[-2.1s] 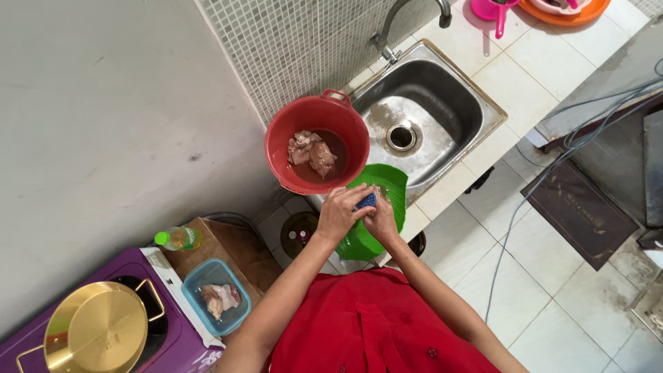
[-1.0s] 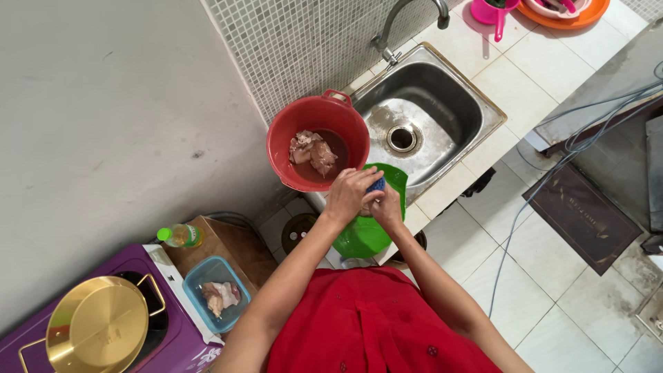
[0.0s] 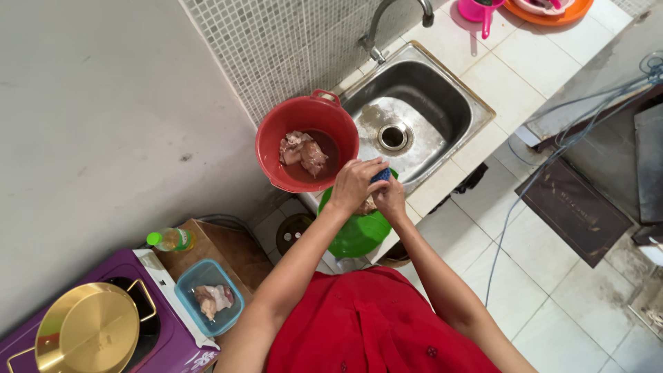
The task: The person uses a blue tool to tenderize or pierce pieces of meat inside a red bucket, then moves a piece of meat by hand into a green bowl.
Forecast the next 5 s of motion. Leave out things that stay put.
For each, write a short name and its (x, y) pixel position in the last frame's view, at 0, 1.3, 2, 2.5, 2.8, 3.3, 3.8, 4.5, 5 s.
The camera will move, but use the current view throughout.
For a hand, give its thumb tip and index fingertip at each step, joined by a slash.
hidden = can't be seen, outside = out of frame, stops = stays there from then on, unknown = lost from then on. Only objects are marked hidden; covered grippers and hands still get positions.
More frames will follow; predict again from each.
blue meat tenderizer: (379, 178) (381, 186) (387, 190) (387, 175) (385, 182) (384, 179) (386, 183) (386, 192) (382, 191)
left hand: (385, 184)/(384, 163) (386, 191)/(384, 170) (395, 198)/(394, 176) (396, 178)/(396, 157) (392, 186)/(392, 165) (391, 182)/(392, 161) (394, 190)/(393, 169) (394, 199)/(394, 177) (390, 199)/(388, 177)
right hand: (374, 184)/(379, 177) (374, 192)/(379, 186) (382, 195)/(387, 193) (383, 178)/(389, 171) (382, 185)/(387, 180) (380, 182)/(386, 177) (380, 190)/(387, 185) (380, 197)/(387, 193) (379, 197)/(385, 193)

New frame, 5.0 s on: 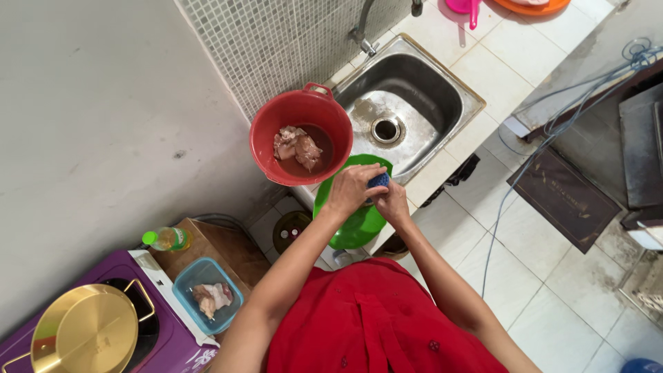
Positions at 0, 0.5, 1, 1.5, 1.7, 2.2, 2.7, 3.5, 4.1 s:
blue meat tenderizer: (377, 183) (368, 187) (363, 189) (357, 189) (355, 187) (352, 192) (348, 186) (349, 190) (346, 195)
left hand: (384, 191)/(383, 168) (376, 195)/(372, 173) (372, 198)/(367, 174) (366, 199)/(359, 175) (364, 196)/(357, 172) (360, 200)/(354, 177) (358, 191)/(351, 170) (357, 198)/(350, 176) (355, 201)/(348, 180)
right hand: (374, 189)/(379, 185) (365, 194)/(369, 187) (359, 198)/(362, 187) (352, 198)/(357, 185) (350, 196)/(354, 185) (349, 200)/(352, 183) (346, 195)/(350, 186) (344, 199)/(348, 187) (345, 204)/(346, 190)

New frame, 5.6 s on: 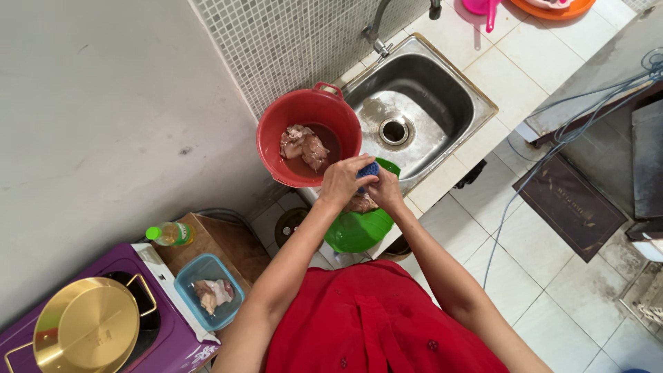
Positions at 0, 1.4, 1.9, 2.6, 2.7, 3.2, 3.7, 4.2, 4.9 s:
blue meat tenderizer: (367, 174) (380, 175) (378, 183) (372, 187) (371, 190) (370, 190) (364, 198) (367, 191) (372, 188)
left hand: (376, 179)/(372, 157) (387, 181)/(386, 160) (385, 191)/(383, 169) (379, 197)/(376, 173) (379, 199)/(375, 176) (377, 200)/(373, 177) (371, 208)/(368, 185) (374, 202)/(371, 178) (380, 196)/(376, 174)
right hand: (364, 179)/(368, 171) (376, 181)/(381, 175) (373, 191)/(377, 185) (368, 196)/(372, 190) (367, 198)/(370, 189) (365, 199)/(369, 191) (359, 206)/(362, 193) (364, 202)/(368, 193) (368, 195)/(372, 186)

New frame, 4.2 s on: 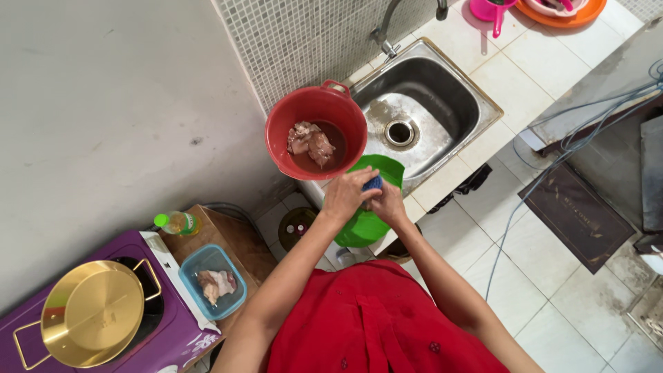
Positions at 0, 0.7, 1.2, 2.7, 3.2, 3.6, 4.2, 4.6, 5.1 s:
blue meat tenderizer: (372, 184) (377, 181) (384, 188) (366, 191) (361, 198) (368, 187) (371, 185) (366, 176) (356, 196)
left hand: (378, 194)/(376, 171) (384, 189)/(381, 167) (391, 198)/(390, 173) (373, 199)/(368, 176) (368, 203)/(363, 182) (374, 197)/(369, 173) (378, 193)/(373, 171) (378, 177)/(365, 150) (351, 189)/(346, 179)
right hand: (368, 195)/(372, 186) (372, 189)/(376, 180) (379, 196)/(383, 187) (361, 199)/(364, 184) (356, 205)/(359, 191) (361, 195)/(366, 186) (364, 195)/(371, 182) (361, 186)/(366, 171) (352, 195)/(354, 178)

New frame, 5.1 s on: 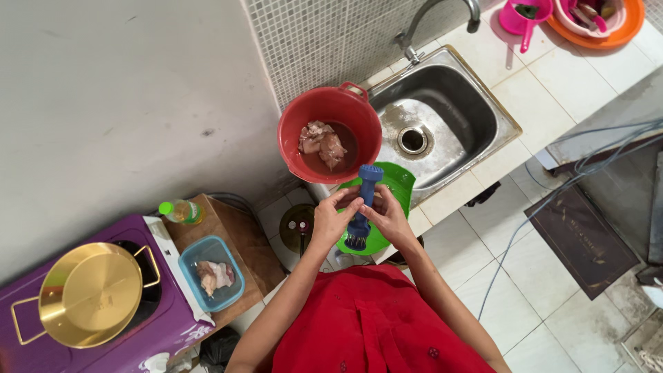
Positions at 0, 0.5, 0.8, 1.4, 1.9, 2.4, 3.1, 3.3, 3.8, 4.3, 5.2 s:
blue meat tenderizer: (364, 205) (328, 175) (319, 142) (311, 134) (316, 140) (323, 140) stops
left hand: (361, 200)/(357, 188) (321, 169)/(315, 157) (296, 142)/(293, 131) (283, 137)/(283, 130) (280, 134)/(282, 127) (295, 141)/(297, 132) (382, 168)/(384, 159) (385, 189)/(386, 180) (380, 211)/(380, 199) (376, 207)/(378, 195) (389, 212)/(391, 204)
right hand: (361, 206)/(365, 188) (322, 174)/(322, 154) (312, 138)/(311, 129) (301, 132)/(314, 122) (307, 140)/(318, 123) (312, 142)/(315, 144) (388, 174)/(389, 178) (392, 188)/(395, 183) (390, 202)/(393, 198) (387, 203)/(393, 190) (392, 199)/(395, 194)

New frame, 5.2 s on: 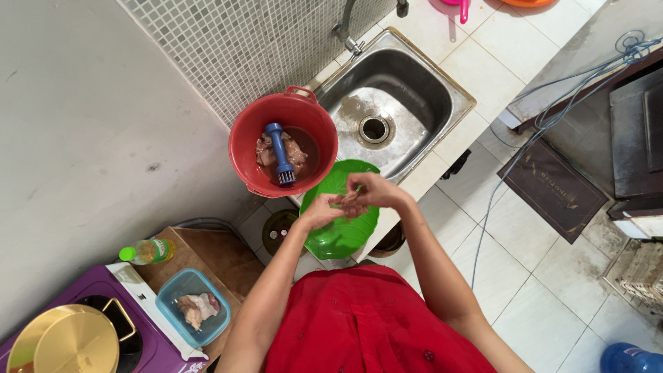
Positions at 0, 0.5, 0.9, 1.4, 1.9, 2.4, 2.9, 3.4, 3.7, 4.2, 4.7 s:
flat piece of raw chicken: (350, 203) (352, 183) (351, 180) (348, 177) (350, 175) (348, 174) (354, 172) (339, 188) (341, 168) (332, 174) (338, 172)
left hand: (351, 215)/(353, 205) (343, 179)/(350, 185) (344, 179)/(349, 182) (336, 174)/(347, 178) (349, 175)/(345, 180) (334, 163)/(345, 171) (335, 177)/(340, 175) (322, 168)/(342, 167) (323, 167)/(337, 166) (335, 173)/(339, 167) (327, 171)/(331, 167)
right hand: (350, 202)/(353, 196) (368, 168)/(368, 164) (352, 176)/(358, 159) (357, 162)/(357, 160) (355, 166)/(355, 159) (361, 166)/(361, 156) (352, 167)/(355, 157) (340, 182)/(337, 174) (341, 204)/(326, 182) (341, 198)/(342, 166) (342, 213)/(335, 198)

